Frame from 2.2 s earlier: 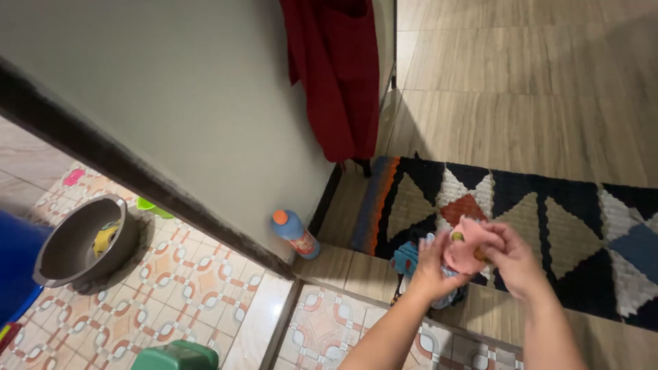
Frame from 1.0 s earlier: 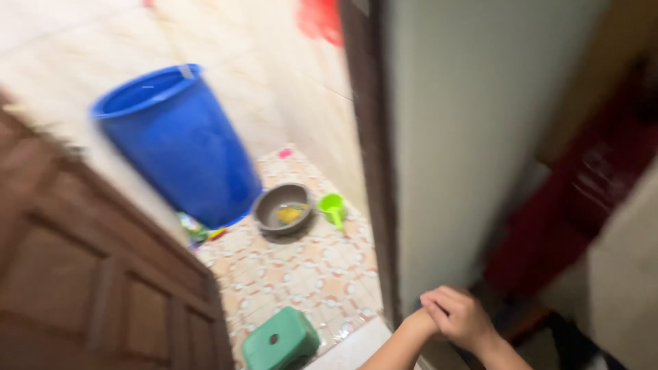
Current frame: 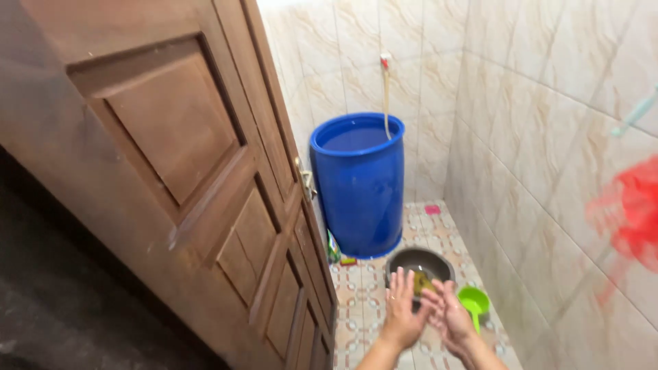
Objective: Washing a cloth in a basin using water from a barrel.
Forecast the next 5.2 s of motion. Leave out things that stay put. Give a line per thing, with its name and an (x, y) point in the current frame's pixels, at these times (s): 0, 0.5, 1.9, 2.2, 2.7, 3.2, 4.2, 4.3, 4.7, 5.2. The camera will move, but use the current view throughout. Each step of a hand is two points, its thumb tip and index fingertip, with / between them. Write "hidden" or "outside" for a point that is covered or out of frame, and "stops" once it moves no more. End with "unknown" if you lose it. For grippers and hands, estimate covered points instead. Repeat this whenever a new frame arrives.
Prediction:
lime green plastic water dipper: (473, 303) (473, 303) (473, 303) (473, 303) (473, 303) (451, 289) (449, 190) (443, 166) (397, 114) (379, 133)
left hand: (434, 301)/(410, 270) (419, 272)/(421, 246) (424, 151)/(421, 149) (408, 184)/(405, 172) (402, 249)/(400, 237) (402, 276)/(404, 270) (413, 243)/(416, 225) (411, 220)/(410, 204) (382, 146)/(376, 139) (367, 153)/(359, 157)
right hand: (438, 285)/(432, 278) (422, 242)/(384, 242) (436, 151)/(415, 157) (441, 173)/(425, 178) (438, 255)/(449, 258) (457, 294)/(464, 295) (445, 205)/(444, 206) (439, 184)/(436, 184) (398, 133)/(400, 131) (382, 143)/(384, 145)

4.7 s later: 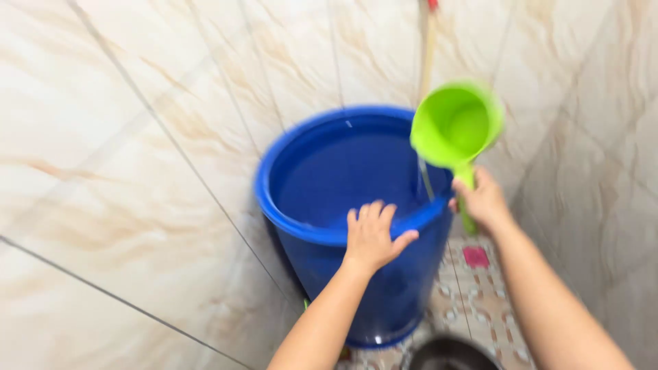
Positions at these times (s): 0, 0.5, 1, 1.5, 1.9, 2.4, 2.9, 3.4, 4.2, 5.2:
lime green plastic water dipper: (455, 129) (392, 152) (361, 162) (429, 148) (503, 263) (551, 363) outside outside (551, 350) (391, 167)
left hand: (413, 229)/(397, 205) (371, 239)/(349, 232) (367, 236)/(340, 238) (364, 238)/(337, 234) (376, 238)/(341, 235) (368, 252)/(341, 247) (376, 245)/(351, 238) (377, 247)/(353, 241) (381, 246)/(355, 237) (384, 237)/(360, 237)
right hand: (454, 182)/(457, 176) (402, 184)/(406, 186) (374, 184)/(370, 192) (452, 187)/(448, 198) (517, 301)/(510, 307) outside outside outside outside (401, 196)/(403, 200)

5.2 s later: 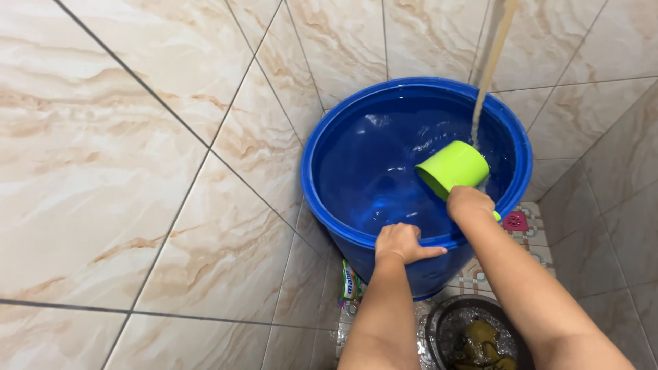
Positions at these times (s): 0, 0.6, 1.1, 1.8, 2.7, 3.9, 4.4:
lime green plastic water dipper: (453, 171) (453, 168) (545, 264) (604, 364) (621, 348) (574, 151) (461, 147)
right hand: (459, 198)/(459, 199) (474, 196)/(469, 206) (566, 321)/(562, 330) outside outside (548, 217)/(564, 213) (470, 181)/(474, 182)

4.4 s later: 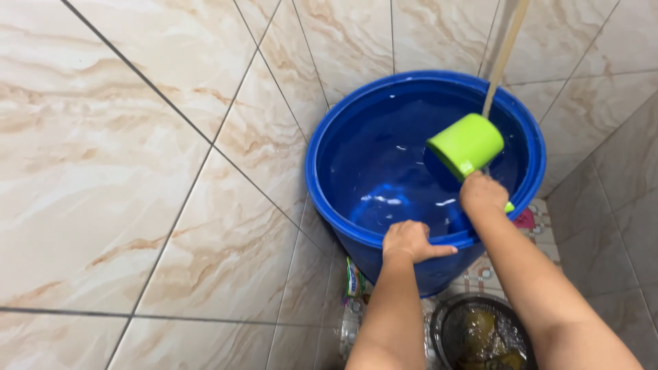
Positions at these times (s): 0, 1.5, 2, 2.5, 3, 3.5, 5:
lime green plastic water dipper: (466, 146) (595, 269) (633, 367) outside outside (613, 337) (425, 165)
left hand: (455, 255)/(424, 243) (445, 259)/(414, 241) (445, 265)/(412, 250) (445, 267)/(413, 250) (450, 268)/(416, 249) (449, 266)/(416, 244) (463, 260)/(427, 250)
right hand: (474, 181)/(477, 183) (619, 337)/(612, 342) outside outside outside outside (441, 187)/(438, 192)

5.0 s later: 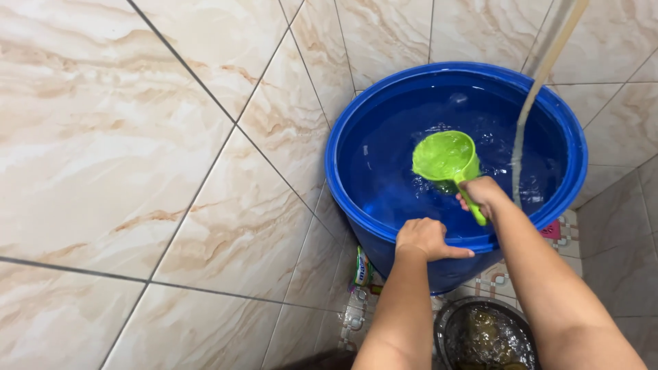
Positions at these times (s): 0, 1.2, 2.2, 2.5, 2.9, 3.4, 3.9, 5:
lime green plastic water dipper: (446, 160) (647, 346) outside outside outside outside (521, 128) (469, 144)
left hand: (472, 258)/(437, 246) (459, 259)/(427, 239) (455, 262)/(423, 244) (456, 262)/(425, 244) (456, 262)/(425, 245) (475, 262)/(441, 241) (488, 260)/(451, 241) (487, 254)/(449, 236)
right hand: (460, 184)/(457, 189) outside outside outside outside (652, 306)/(639, 305) (531, 179)/(538, 177) (503, 179)/(494, 188)

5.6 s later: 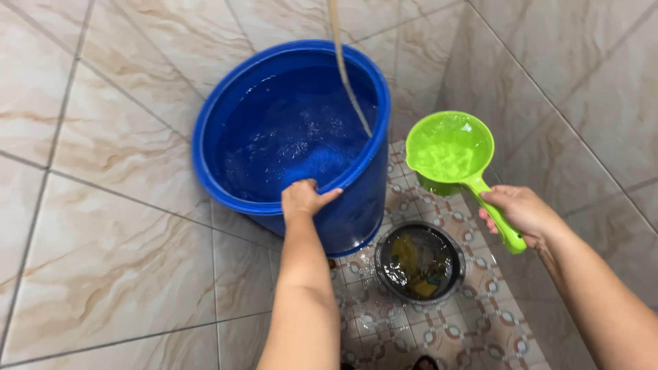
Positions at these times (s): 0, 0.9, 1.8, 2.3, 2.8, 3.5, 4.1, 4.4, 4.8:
lime green plastic water dipper: (450, 154) (545, 230) (504, 154) (301, 60) (229, 64) (213, 65) stops
left hand: (341, 192)/(315, 190) (339, 198)/(312, 194) (339, 187)/(315, 185) (306, 167)/(292, 185) (303, 175)/(292, 193) (293, 164)/(285, 174) (299, 177)/(289, 186) (311, 173)/(303, 179) (354, 167)/(340, 177)
right hand: (484, 195)/(480, 202) (537, 275)/(552, 277) (476, 191)/(480, 195) (323, 126)/(321, 101) (259, 97)/(260, 93) (332, 136)/(336, 119) (360, 152)/(360, 136) (358, 152)/(357, 133) (356, 170)/(355, 157)

